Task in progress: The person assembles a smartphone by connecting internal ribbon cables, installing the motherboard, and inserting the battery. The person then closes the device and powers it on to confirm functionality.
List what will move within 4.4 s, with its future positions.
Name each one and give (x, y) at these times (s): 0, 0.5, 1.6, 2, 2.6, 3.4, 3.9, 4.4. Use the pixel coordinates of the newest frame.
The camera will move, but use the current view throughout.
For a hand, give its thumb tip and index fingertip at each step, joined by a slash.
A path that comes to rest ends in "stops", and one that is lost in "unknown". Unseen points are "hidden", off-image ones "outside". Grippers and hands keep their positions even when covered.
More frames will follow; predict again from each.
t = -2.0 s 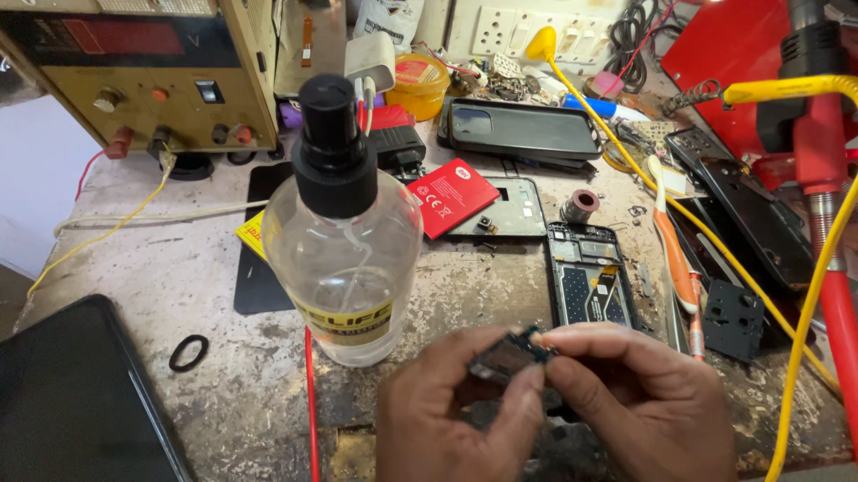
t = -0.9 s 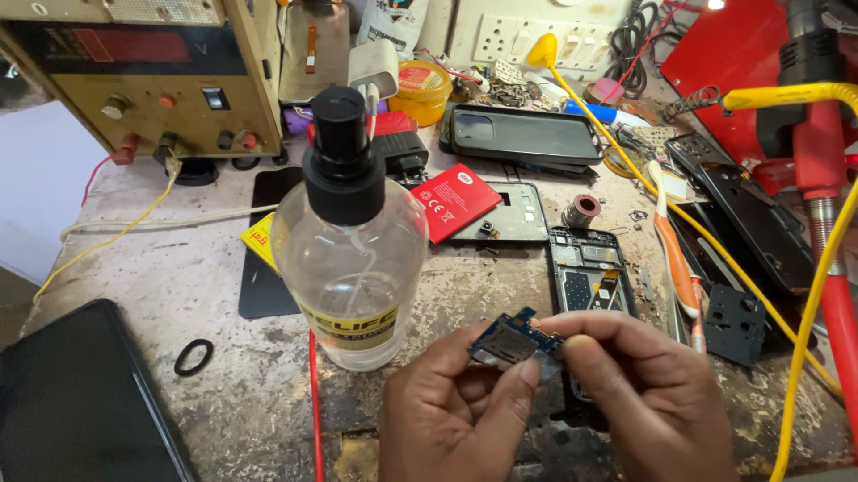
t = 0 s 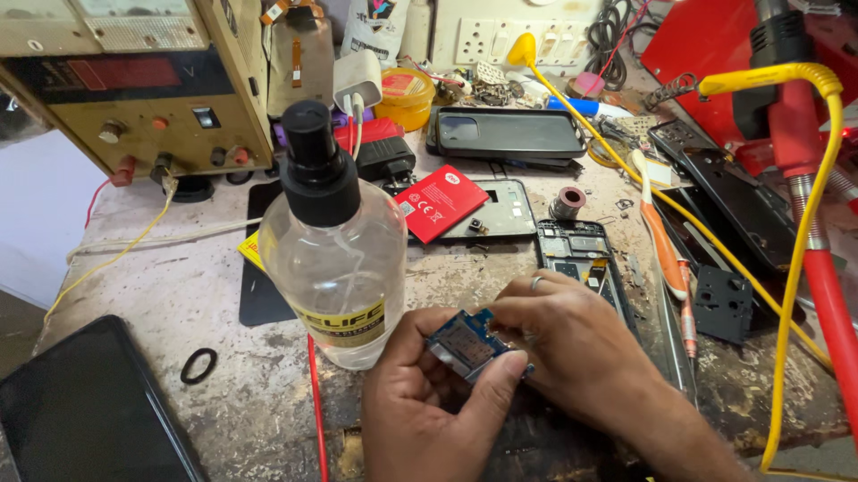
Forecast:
blue phone motherboard: (469, 347) (501, 349) (511, 337) (512, 339) (513, 346) (513, 343) (510, 349) (513, 357)
small square camera module: hidden (540, 332) (539, 340) (539, 344) (536, 350) (542, 352) (543, 357) (547, 363)
left hand: (513, 360)/(479, 327) (504, 357)/(500, 312) (519, 363)/(500, 291) (521, 365)/(505, 296) (522, 364)/(515, 315) (528, 363)/(519, 329) (527, 358)/(512, 325) (527, 358)/(513, 335)
right hand: (509, 346)/(497, 324) (564, 345)/(566, 330) (561, 351)/(561, 327) (562, 344)/(561, 326) (559, 353)/(554, 338) (568, 367)/(555, 334) (555, 369)/(557, 323) (569, 376)/(568, 311)

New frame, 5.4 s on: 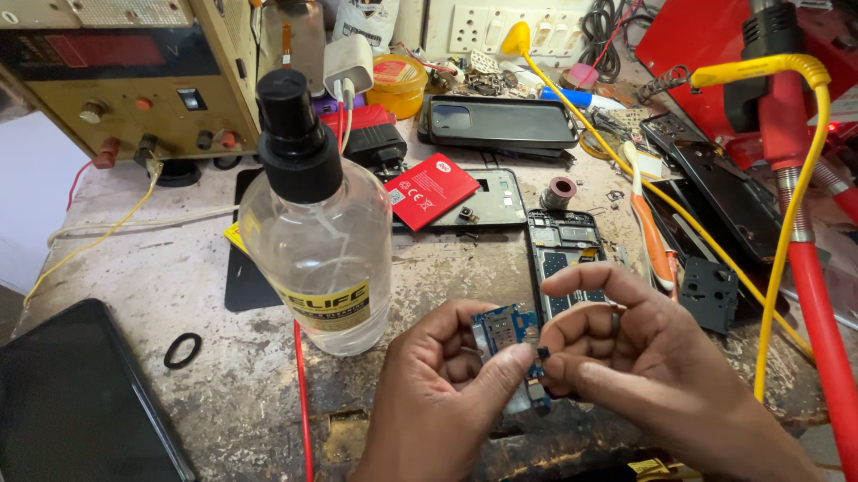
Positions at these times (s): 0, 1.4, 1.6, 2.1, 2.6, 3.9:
blue phone motherboard: (507, 343) (502, 342) (548, 395) (564, 395) (556, 376) (567, 380)
small square camera module: (543, 353) (542, 352) (569, 360) (582, 357) (565, 339) (580, 347)
left hand: (520, 351)/(512, 321) (524, 360)/(508, 338) (540, 393)/(525, 393) (558, 427)/(541, 424) (554, 425)/(544, 422) (579, 435)/(560, 432)
right hand: (565, 370)/(548, 297) (560, 368)/(571, 281) (591, 375)/(611, 319) (600, 385)/(622, 379) (621, 373)/(627, 340) (626, 387)/(626, 340)

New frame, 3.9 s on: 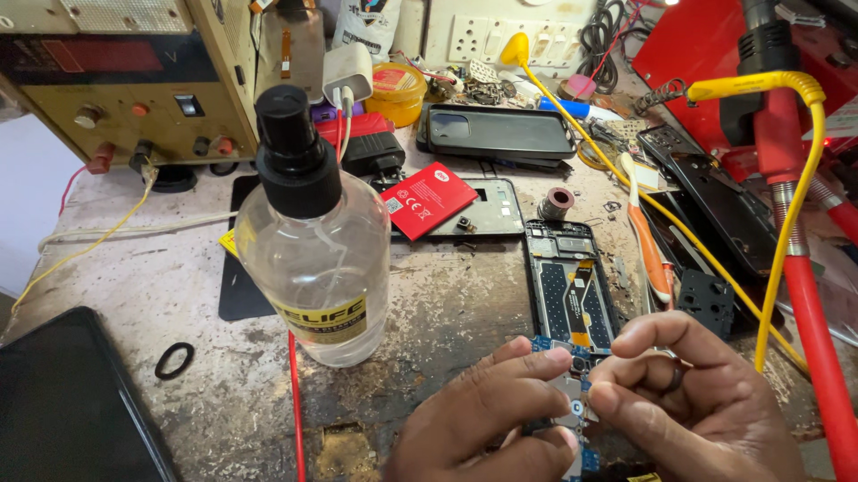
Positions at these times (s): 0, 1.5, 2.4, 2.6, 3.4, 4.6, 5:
blue phone motherboard: (566, 398) (575, 417) (588, 426) (583, 434) (563, 353) (563, 247) (559, 258)
open black phone chassis with orange ribbon cable: (570, 293) (570, 293) (570, 293) (570, 293) (570, 293) (563, 341) (533, 374)
small square camera module: (579, 364) (589, 390) (602, 408) (595, 397) hidden (557, 218) (547, 234)
left hand: (577, 454)/(559, 451) (564, 453)/(548, 461) (575, 478)/(558, 477) (572, 417)/(566, 438) (575, 364)/(565, 319) (560, 450)/(522, 379) (550, 418)/(505, 352)
right hand: (623, 402)/(624, 353) (596, 407)/(620, 384) (618, 467)/(617, 427) (600, 426)/(616, 407) (612, 361)/(605, 351) (599, 246)/(582, 241) (600, 265)/(583, 252)

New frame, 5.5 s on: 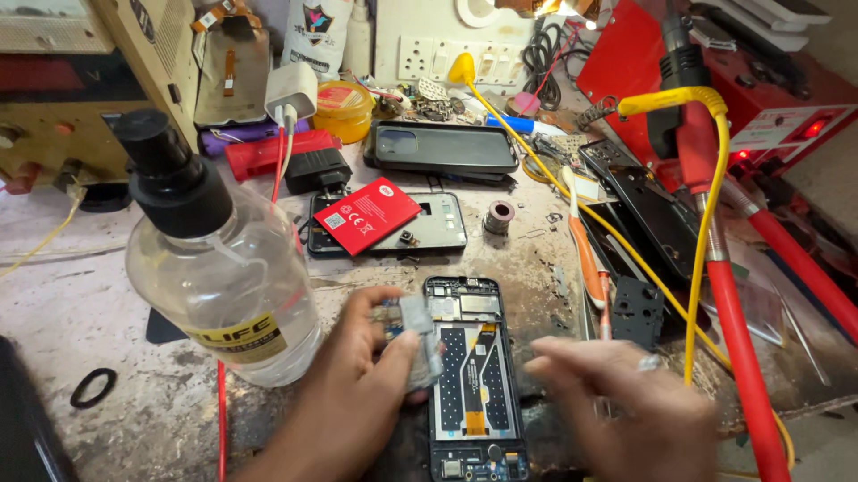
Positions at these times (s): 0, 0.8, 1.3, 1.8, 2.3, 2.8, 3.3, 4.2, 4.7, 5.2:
blue phone motherboard: (413, 337) (394, 336) (420, 363) (413, 367) (415, 364) (416, 366) (422, 368) (418, 361) (419, 355) (414, 348)
tiny black flex connector part: hidden (564, 273) (463, 319) (440, 331) (441, 322) (440, 321) (445, 328) (463, 319) (467, 332) (496, 364)
left hand: (415, 338)/(407, 303) (408, 360)/(383, 272) (426, 369)/(436, 311) (426, 373)/(439, 325) (428, 369)/(438, 323) (426, 373)/(438, 325) (428, 380)/(438, 332) (426, 365)/(439, 313) (422, 357)/(433, 306) (422, 350)/(419, 292)
right hand: (533, 365)/(541, 334) (568, 278)/(584, 274) (477, 339)/(470, 316) (453, 347)/(454, 338) (453, 336)/(456, 339) (450, 335)/(456, 340) (450, 333)/(457, 338) (473, 329)/(468, 321) (480, 348)/(475, 334) (515, 382)/(516, 365)

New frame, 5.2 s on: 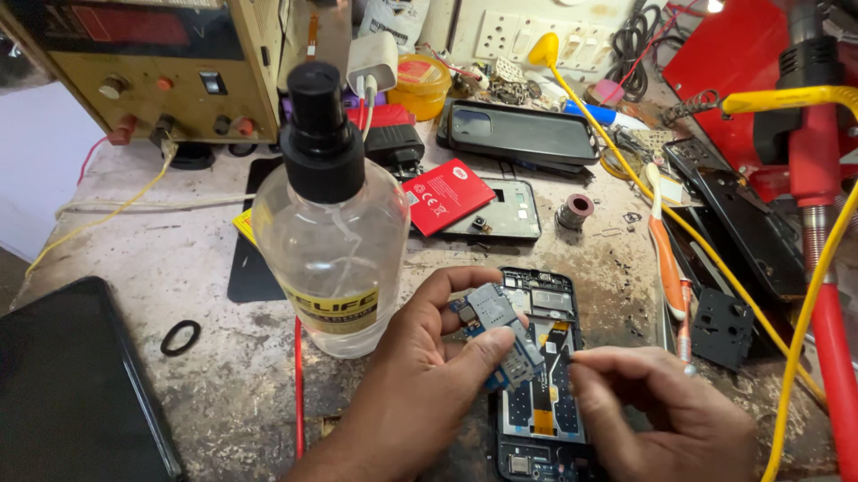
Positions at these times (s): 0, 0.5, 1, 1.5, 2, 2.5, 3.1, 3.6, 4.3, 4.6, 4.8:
blue phone motherboard: (497, 332) (461, 315) (448, 328) stops
small square camera module: (466, 313) (454, 310) (442, 306) stops
tiny black flex connector part: (567, 357) (556, 290) (537, 290) (531, 308) (524, 307) stops
left hand: (503, 335)/(498, 275) (461, 355)/(476, 294) (566, 439)/(496, 351) (520, 391)/(512, 361) (521, 387)/(514, 364) (520, 382)/(514, 362) (519, 384)/(514, 363) (522, 387)/(514, 363) stops
right hand: (587, 378)/(589, 361) (568, 303)/(567, 283) (549, 292)/(544, 283) (546, 310)/(545, 308) (533, 304)/(538, 304) stops

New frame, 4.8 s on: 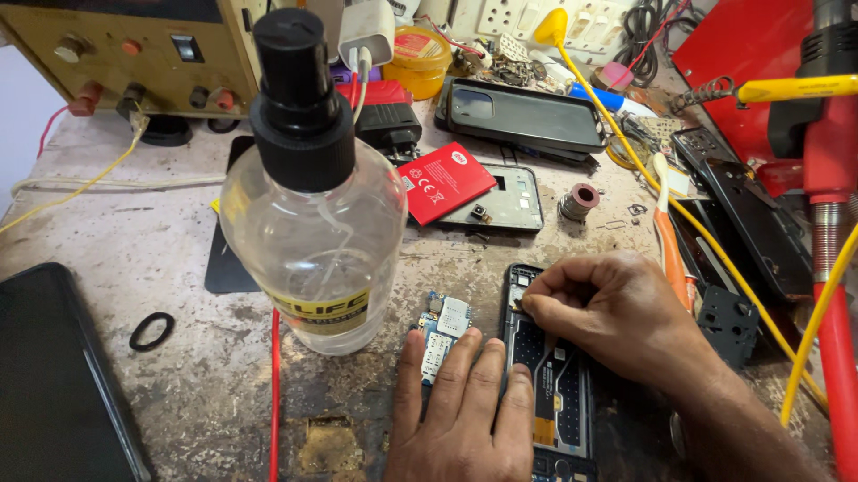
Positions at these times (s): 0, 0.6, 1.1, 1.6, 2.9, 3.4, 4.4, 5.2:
tiny black flex connector part: (517, 303) (515, 303) (538, 296) (522, 302) stops
right hand: (531, 305)/(535, 308) (522, 303)/(527, 307) (538, 282)/(538, 289) (536, 309)/(527, 284) (530, 310)/(526, 301) stops

